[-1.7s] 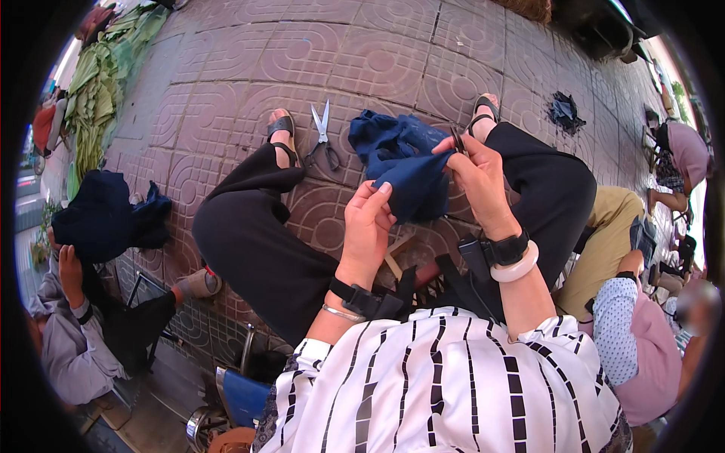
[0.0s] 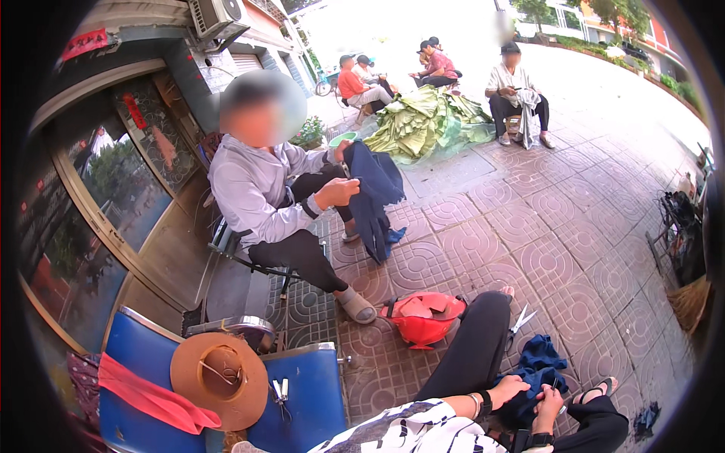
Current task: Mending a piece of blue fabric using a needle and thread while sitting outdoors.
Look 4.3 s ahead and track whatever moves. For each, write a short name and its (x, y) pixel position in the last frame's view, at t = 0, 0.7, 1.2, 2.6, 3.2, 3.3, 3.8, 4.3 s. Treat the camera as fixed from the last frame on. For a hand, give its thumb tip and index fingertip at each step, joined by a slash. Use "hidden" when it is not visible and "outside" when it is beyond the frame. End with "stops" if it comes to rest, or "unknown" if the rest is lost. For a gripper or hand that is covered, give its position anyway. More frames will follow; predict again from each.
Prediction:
dark blue fabric: (535, 371) (534, 374) (549, 372) (572, 399) (573, 394) (575, 392) (538, 378) (562, 390)
left hand: (530, 382)/(524, 387) (532, 385)/(528, 388) (527, 389)/(524, 393) (530, 387)/(535, 387) (532, 383)/(533, 384) (532, 381)/(533, 383) (512, 363)/(513, 369) (557, 377)/(560, 380)
right hand: (547, 386)/(544, 386) (548, 382)/(545, 383) (545, 385)/(543, 386) (570, 435)/(575, 437) (570, 432)/(574, 435) (570, 432)/(575, 436) (552, 419)/(558, 420) (559, 412)/(538, 419)

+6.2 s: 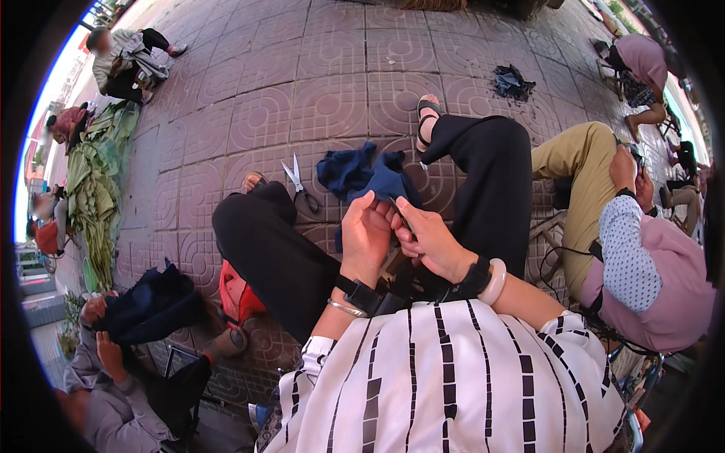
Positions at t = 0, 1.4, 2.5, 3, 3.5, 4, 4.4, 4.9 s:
left hand: (369, 195)/(383, 189) (371, 195)/(377, 195) (388, 202)/(385, 204) (389, 204)/(388, 205) (393, 206)/(391, 207) unknown

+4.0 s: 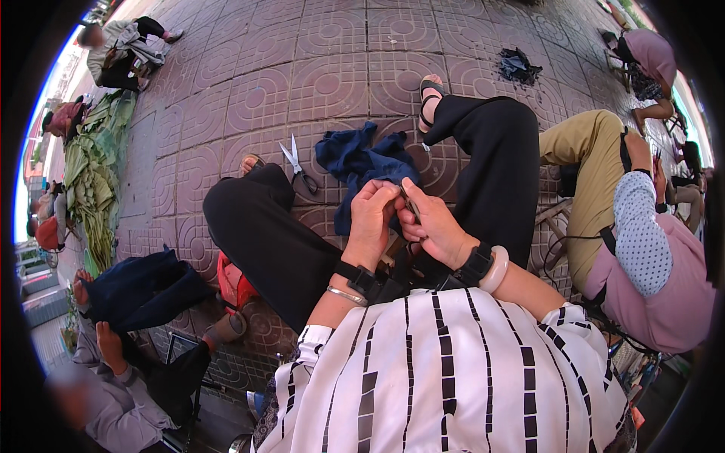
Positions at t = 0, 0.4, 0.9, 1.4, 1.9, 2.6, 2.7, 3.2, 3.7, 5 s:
small black thread snips: (409, 203) (409, 202) (412, 201) (411, 200) (409, 200) (404, 203) (403, 203) (397, 206) (390, 209) (370, 208)

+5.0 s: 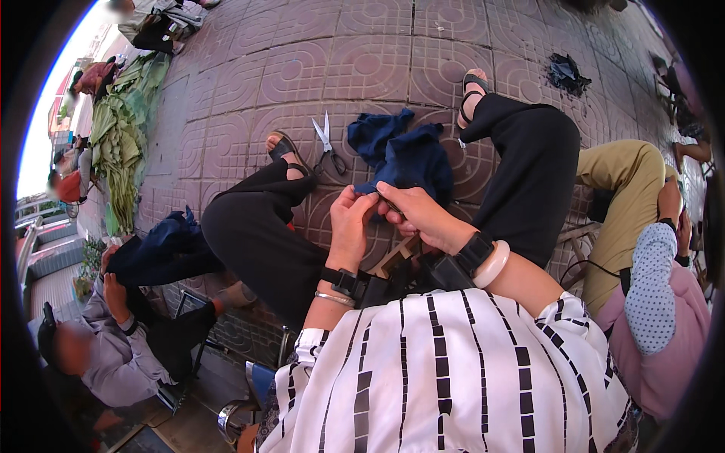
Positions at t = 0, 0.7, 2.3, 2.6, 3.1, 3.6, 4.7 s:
dark blue fabric: (403, 159) (395, 153) (396, 153) (397, 155) (397, 155) (400, 155) (387, 154)
small black thread snips: (391, 205) hidden (365, 196) (364, 201) (367, 202) (370, 198) (386, 185)
left hand: (373, 195)/(371, 191) (355, 189)/(351, 186) (353, 205)/(345, 204) (347, 201)/(340, 202) (341, 199)/(337, 195) (350, 202)/(348, 197) (354, 195)/(351, 191)
right hand: (384, 184)/(385, 212) (365, 175)/(373, 201) (363, 185)/(370, 211) (365, 190)/(371, 216) (366, 185)/(367, 213) (371, 180)/(368, 208) (376, 195)/(382, 199)

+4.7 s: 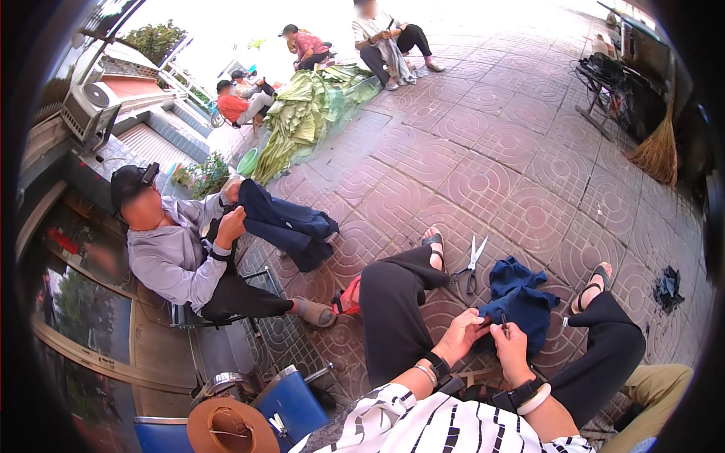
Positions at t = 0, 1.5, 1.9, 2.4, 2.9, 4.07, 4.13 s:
small black thread snips: (504, 325) (524, 320) (527, 304) (530, 314) (541, 312) stops
left hand: (479, 318)/(478, 314) (484, 322)/(485, 318) (477, 303)/(490, 315) (504, 318)/(514, 343) (493, 305)/(500, 313) (492, 308)/(501, 319) (492, 307)/(503, 321)
right hand: (493, 328)/(494, 333) (512, 325)/(514, 327) (517, 314)/(518, 311) (522, 326)/(522, 319) (533, 324)/(532, 320) stops

